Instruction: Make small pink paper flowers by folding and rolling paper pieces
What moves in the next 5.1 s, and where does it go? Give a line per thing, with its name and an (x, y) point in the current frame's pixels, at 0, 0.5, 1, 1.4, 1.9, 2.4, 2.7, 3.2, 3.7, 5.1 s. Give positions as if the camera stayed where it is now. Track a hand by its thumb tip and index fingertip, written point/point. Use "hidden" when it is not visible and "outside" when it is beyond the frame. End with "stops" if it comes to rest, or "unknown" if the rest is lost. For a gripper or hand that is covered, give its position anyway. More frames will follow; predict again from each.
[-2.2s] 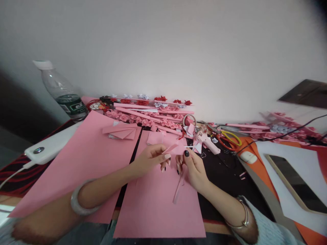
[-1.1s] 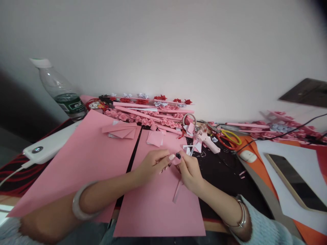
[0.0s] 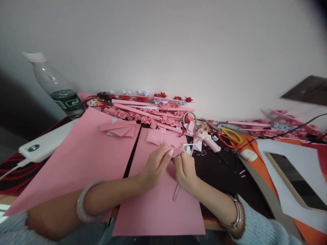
small folded pink paper piece: (176, 151) (175, 150) (174, 151) (172, 148) (172, 149) (172, 146) (172, 147) (172, 152) stops
left hand: (172, 150)/(171, 160) (171, 149)/(171, 159) (173, 148)/(170, 149) (170, 146)/(163, 142) (172, 149)/(172, 149) (169, 147)/(170, 154) (170, 148)/(173, 152) (172, 157)/(177, 137) (171, 151)/(174, 153) (170, 153)/(172, 156)
right hand: (175, 153)/(173, 160) (179, 152)/(178, 159) (176, 154)/(179, 163) (178, 149)/(179, 160) (177, 151)/(176, 157) (177, 151)/(178, 156) (177, 151)/(179, 159) (175, 154)/(172, 149) (177, 150)/(177, 153) (175, 155)/(175, 160)

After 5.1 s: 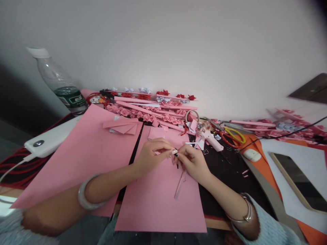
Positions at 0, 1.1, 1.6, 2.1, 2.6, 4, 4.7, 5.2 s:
small folded pink paper piece: (174, 152) (174, 149) (175, 157) (175, 151) (173, 148) (173, 154) (173, 158) (174, 161)
left hand: (173, 151)/(174, 154) (174, 149)/(173, 153) (176, 159)/(177, 164) (176, 151)/(175, 155) (172, 148)/(174, 152) (172, 156)/(173, 160) (174, 159)/(173, 164) (176, 162)/(174, 168)
right hand: (177, 153)/(178, 158) (179, 150)/(179, 155) (177, 153)/(182, 162) (180, 148)/(185, 160) (179, 150)/(179, 149) (179, 153)/(177, 151) (177, 156)/(177, 157) (175, 156)/(178, 158)

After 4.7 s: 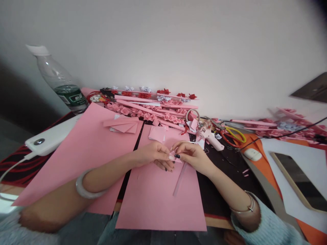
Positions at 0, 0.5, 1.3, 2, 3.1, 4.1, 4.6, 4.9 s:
right hand: (177, 155)/(177, 156) (176, 155)/(178, 157) (175, 152)/(180, 155) (177, 148)/(180, 155) (175, 153)/(180, 156) stops

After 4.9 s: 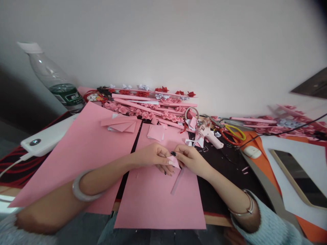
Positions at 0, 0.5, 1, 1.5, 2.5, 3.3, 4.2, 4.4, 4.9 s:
small folded pink paper piece: (174, 161) (174, 164) (173, 154) (172, 154) (172, 159) (173, 159) (175, 160) (176, 156) (177, 154)
left hand: (174, 163)/(174, 167) (176, 163)/(174, 167) (173, 153)/(175, 156) (169, 152)/(173, 153) (170, 158)/(167, 157) (172, 156)/(170, 159) (172, 157)/(173, 162) (173, 157)/(173, 160) (174, 154)/(174, 158)
right hand: (174, 152)/(178, 160) (173, 155)/(178, 162) (173, 154)/(178, 160) (174, 156)/(181, 161) (176, 153)/(175, 158) (175, 151)/(175, 156) (174, 154)/(179, 161) (179, 146)/(183, 159) (179, 146)/(182, 158)

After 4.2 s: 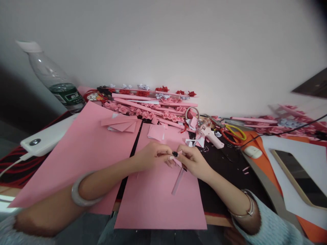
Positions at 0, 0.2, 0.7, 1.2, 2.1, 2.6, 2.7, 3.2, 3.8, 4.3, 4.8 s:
small folded pink paper piece: (176, 160) (177, 156) (178, 154) (175, 152) (172, 146) (172, 147) (172, 147) (170, 145) stops
left hand: (173, 157)/(173, 162) (173, 157)/(174, 161) (174, 154)/(175, 158) (174, 154)/(170, 157) (173, 150)/(174, 153) (172, 149)/(176, 152) (172, 148)/(176, 151) (172, 145)/(176, 147) (172, 147)/(176, 149) (171, 145)/(175, 150) (172, 148)/(175, 149)
right hand: (175, 154)/(180, 161) (180, 146)/(183, 159) (180, 146)/(183, 158) (180, 146)/(180, 158) (182, 148)/(176, 138) (181, 149)/(178, 149) (182, 148)/(178, 150) (182, 150)/(173, 146) (180, 152)/(174, 149) (180, 152)/(171, 148) (180, 153)/(170, 147)

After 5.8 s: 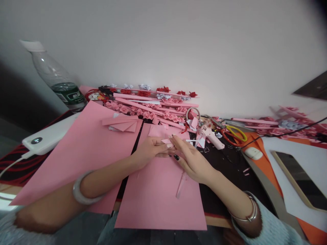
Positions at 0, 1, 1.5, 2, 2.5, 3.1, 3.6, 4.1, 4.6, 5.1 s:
small folded pink paper piece: (168, 143) (171, 144) (174, 150) (175, 150) (175, 151) (173, 156) (172, 163) (173, 153) stops
left hand: (171, 145)/(175, 147) (174, 149)/(174, 145) (176, 155)/(176, 154) (177, 154)/(178, 158) (177, 155)/(181, 160) (178, 165)/(178, 166) (179, 174)/(178, 174) (174, 154)/(176, 152) (175, 151)/(177, 145) (175, 153)/(174, 147)
right hand: (179, 157)/(173, 135) (191, 144)/(189, 133) (178, 151)/(180, 160) (178, 151)/(182, 159) (178, 153)/(180, 161) (175, 157)/(179, 169) (174, 163)/(180, 174) (180, 153)/(179, 157) (181, 153)/(174, 152) (179, 153)/(174, 155)

